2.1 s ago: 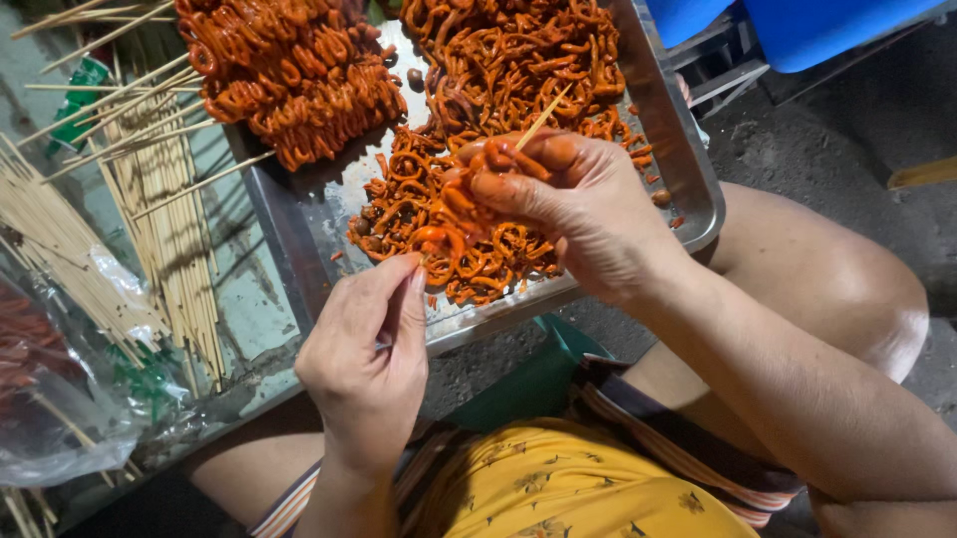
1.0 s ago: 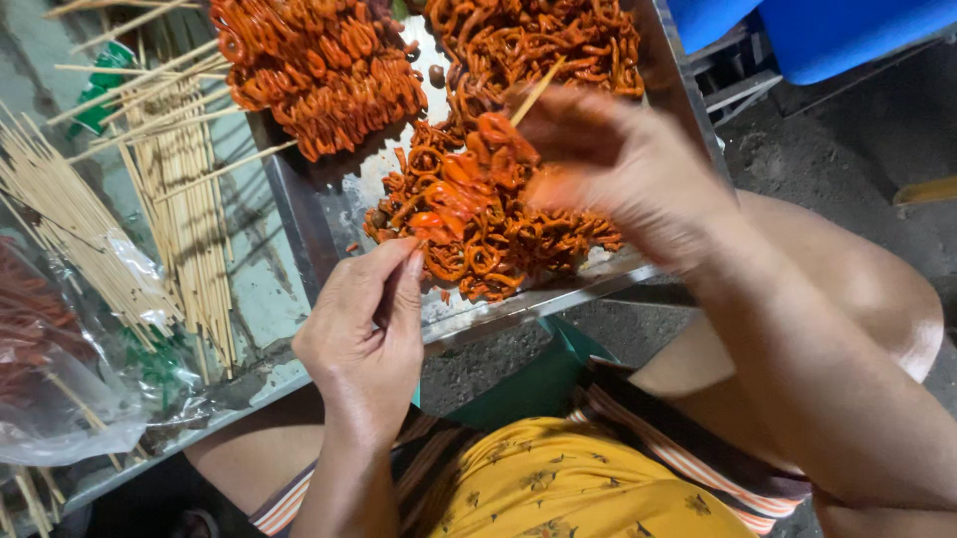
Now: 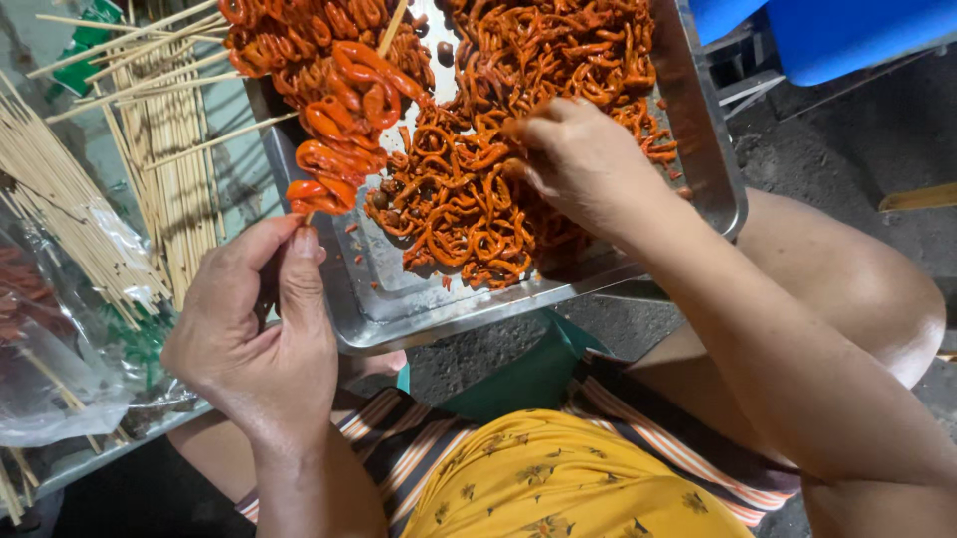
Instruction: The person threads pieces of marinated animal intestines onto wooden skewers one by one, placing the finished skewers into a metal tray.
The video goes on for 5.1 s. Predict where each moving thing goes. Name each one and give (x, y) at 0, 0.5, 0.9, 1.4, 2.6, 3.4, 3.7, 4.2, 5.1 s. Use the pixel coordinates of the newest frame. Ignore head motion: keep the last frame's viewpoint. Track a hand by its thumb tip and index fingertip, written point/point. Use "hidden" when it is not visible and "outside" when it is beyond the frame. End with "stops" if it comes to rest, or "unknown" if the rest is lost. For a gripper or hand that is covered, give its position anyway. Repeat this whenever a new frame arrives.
thin orange intestine strand: hidden (521, 153) (550, 133) (580, 141) hidden hidden hidden hidden hidden
right hand: (515, 166)/(516, 133) (546, 153)/(534, 137) (588, 117)/(579, 88) (607, 99)/(600, 72) (623, 180)/(614, 146) (526, 148)/(521, 129) (565, 153)/(547, 131) (602, 105)/(583, 82) (535, 192)/(520, 173)

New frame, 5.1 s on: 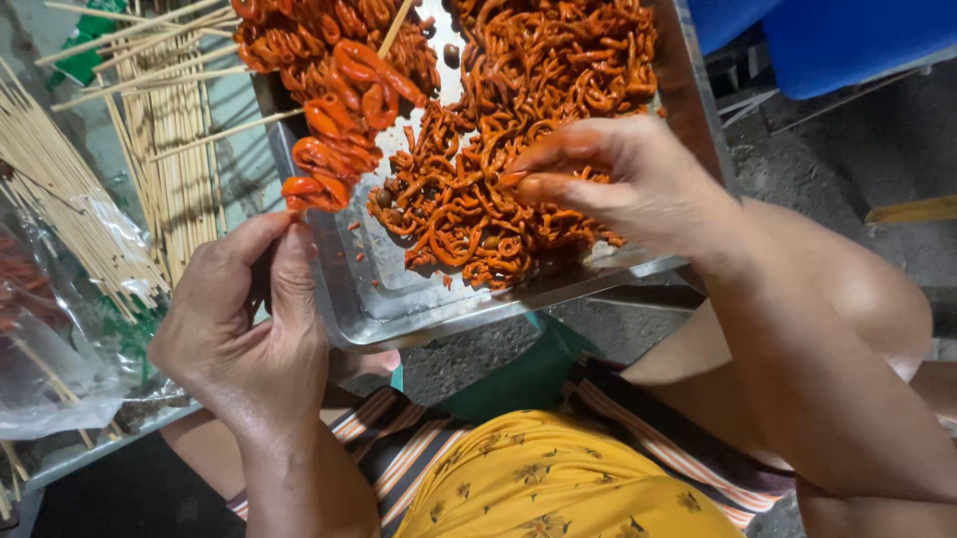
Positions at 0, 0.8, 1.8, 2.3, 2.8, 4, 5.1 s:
short orange intestine piece: hidden hidden hidden (506, 149) (567, 162) (494, 197) hidden
right hand: (533, 194)/(517, 175) (729, 98)/(715, 79) (496, 169)/(487, 146) (496, 169)/(495, 150) (571, 217)/(563, 185) (501, 183)/(488, 167) (534, 225)/(519, 182)

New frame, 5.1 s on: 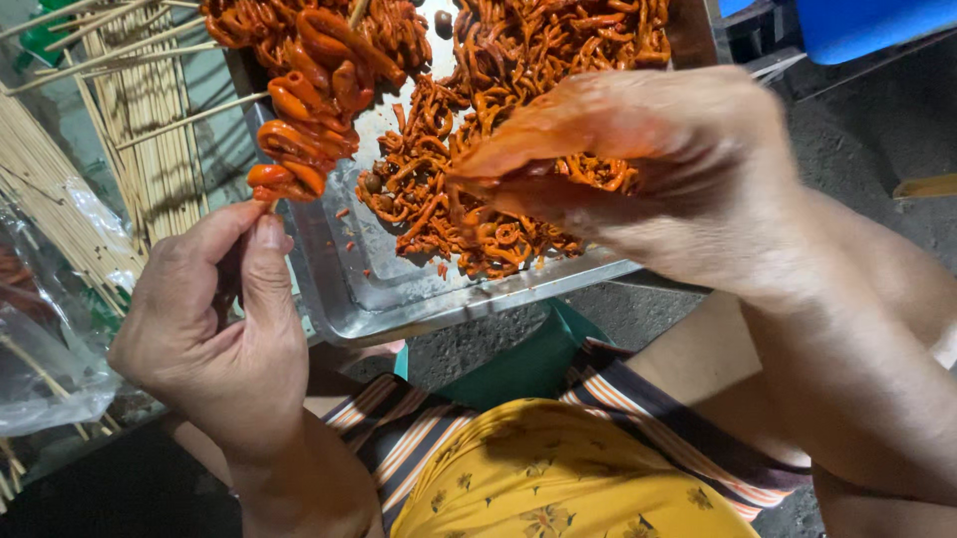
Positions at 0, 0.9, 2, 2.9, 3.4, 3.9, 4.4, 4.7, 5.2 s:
wooden skewer with orange intestines: (314, 102) (313, 99) (320, 99) (337, 110) (353, 109) (385, 122) (424, 144) (438, 156) (470, 173)
long orange intestine strand: hidden hidden hidden (527, 161) (524, 163) (523, 138) (561, 110) (570, 92) (601, 92)
left hand: (268, 220)/(253, 214) (260, 218)/(244, 211) (267, 219)/(251, 208) (282, 213)/(264, 210) (294, 215)/(277, 212) (320, 222)/(303, 211) (357, 236)/(348, 216) (373, 243)/(364, 223) (390, 251)/(377, 230)
right hand: (535, 215)/(518, 169) (555, 130)/(545, 106) (490, 160)/(498, 148) (553, 129)/(529, 107) (559, 136)/(527, 118) (564, 118)/(556, 82) (583, 113)/(567, 84) (606, 83)/(601, 56) (623, 53)/(604, 25)

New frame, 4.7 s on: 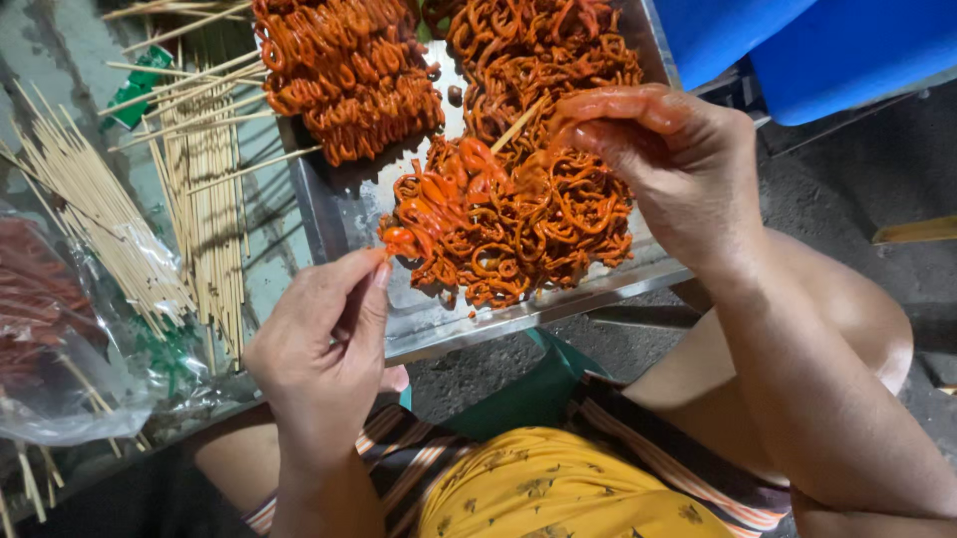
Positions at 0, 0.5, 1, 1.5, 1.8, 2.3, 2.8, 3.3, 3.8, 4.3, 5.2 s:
wooden skewer with orange intestines: (443, 197) (469, 211) (466, 214) (464, 211) (452, 208) (453, 216) (468, 228) (460, 221) (469, 219) (468, 216) (470, 226)
long orange intestine strand: (553, 143) (581, 143) (583, 144) (575, 150) (560, 134) (557, 141) (557, 154) (536, 142) (540, 135) (549, 139) (551, 156)
left hand: (386, 271)/(379, 254) (401, 278)/(390, 260) (397, 284)/(386, 263) (390, 281)/(381, 258) (376, 280)/(366, 257) (376, 291)/(370, 266) (389, 302)/(381, 273) (387, 299)/(376, 277) (393, 296)/(381, 271) stops
right hand: (583, 136)/(578, 115) (596, 112)/(580, 90) (604, 117)/(580, 91) (585, 115)/(570, 102) (594, 126)/(572, 90) (590, 137)/(579, 109) (584, 152)/(580, 128) (596, 118)/(577, 110) (592, 119)/(562, 101) (597, 126)/(578, 117) (598, 117)/(576, 138)

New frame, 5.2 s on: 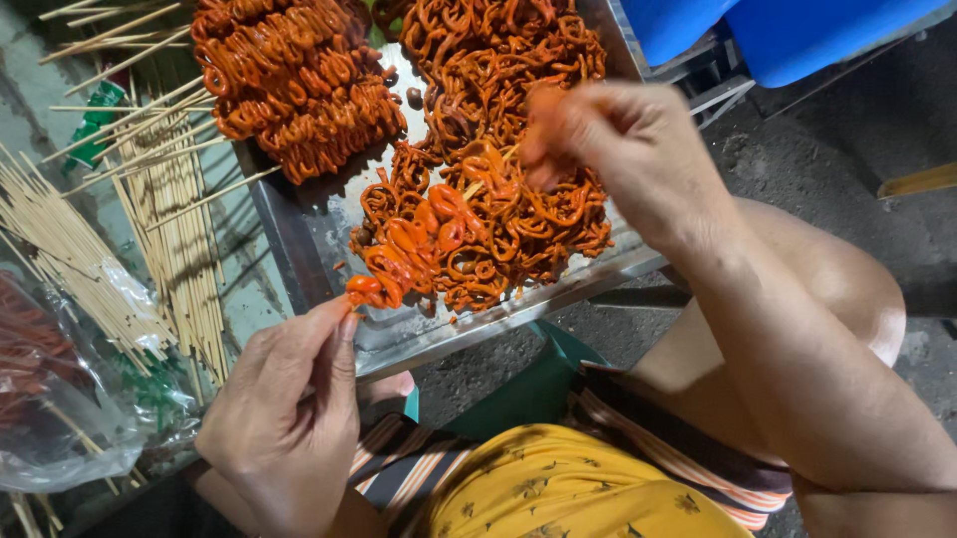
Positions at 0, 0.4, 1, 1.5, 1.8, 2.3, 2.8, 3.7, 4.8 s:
wooden skewer with orange intestines: (420, 242) (413, 238) (405, 235) (414, 235) (410, 233) (416, 235) (418, 222) stops
long orange intestine strand: (501, 161) (487, 164) (494, 150) (485, 152) (484, 150) (480, 148) (477, 140) (501, 130) (489, 138)
left hand: (347, 320)/(333, 296) (339, 313)/(321, 297) (332, 311)/(316, 299) (340, 311)/(326, 295) (342, 310)/(326, 293) (348, 315)/(336, 294) (356, 299)/(340, 283) (358, 304)/(343, 292) (362, 309)/(348, 293)
right hand: (540, 118)/(525, 140) (532, 139)/(507, 131) (543, 142)/(521, 111) (530, 156)/(526, 124) (533, 144)/(526, 115) (523, 157)/(519, 123) (547, 113)/(526, 100) (545, 116)/(542, 97) (533, 135)/(537, 99)

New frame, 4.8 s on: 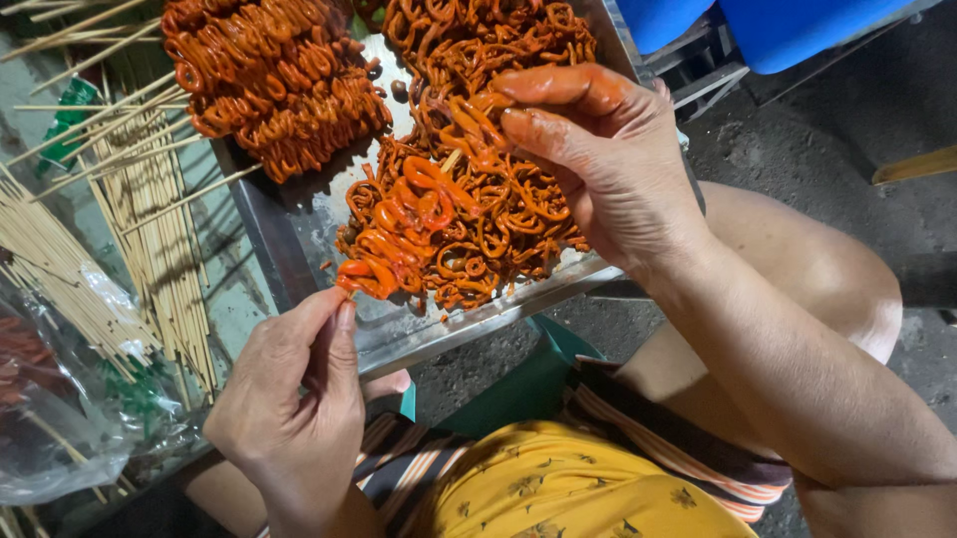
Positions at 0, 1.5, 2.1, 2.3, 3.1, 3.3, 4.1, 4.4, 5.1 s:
wooden skewer with orange intestines: (410, 218) (430, 205) (434, 202) (397, 188) (327, 187) (314, 186) (312, 196) stops
long orange intestine strand: (477, 129) (462, 149) (471, 144) (431, 128) (357, 123) (342, 117) (345, 124) stops
curled orange intestine piece: hidden hidden hidden hidden (478, 210) (475, 203) (467, 189) hidden hidden
left hand: (351, 309)/(335, 293) (367, 293)/(350, 274) (376, 282)/(360, 272) (340, 283)/(323, 276) (271, 292)/(249, 285) (256, 306)/(240, 300) stops
right hand: (523, 125)/(526, 87) (508, 149)/(505, 126) (482, 166)/(467, 121) (508, 172)/(503, 106) (492, 204)/(481, 185) (486, 188)/(481, 161) (473, 189)/(454, 164) (476, 202)/(434, 163) (535, 205)/(535, 179)

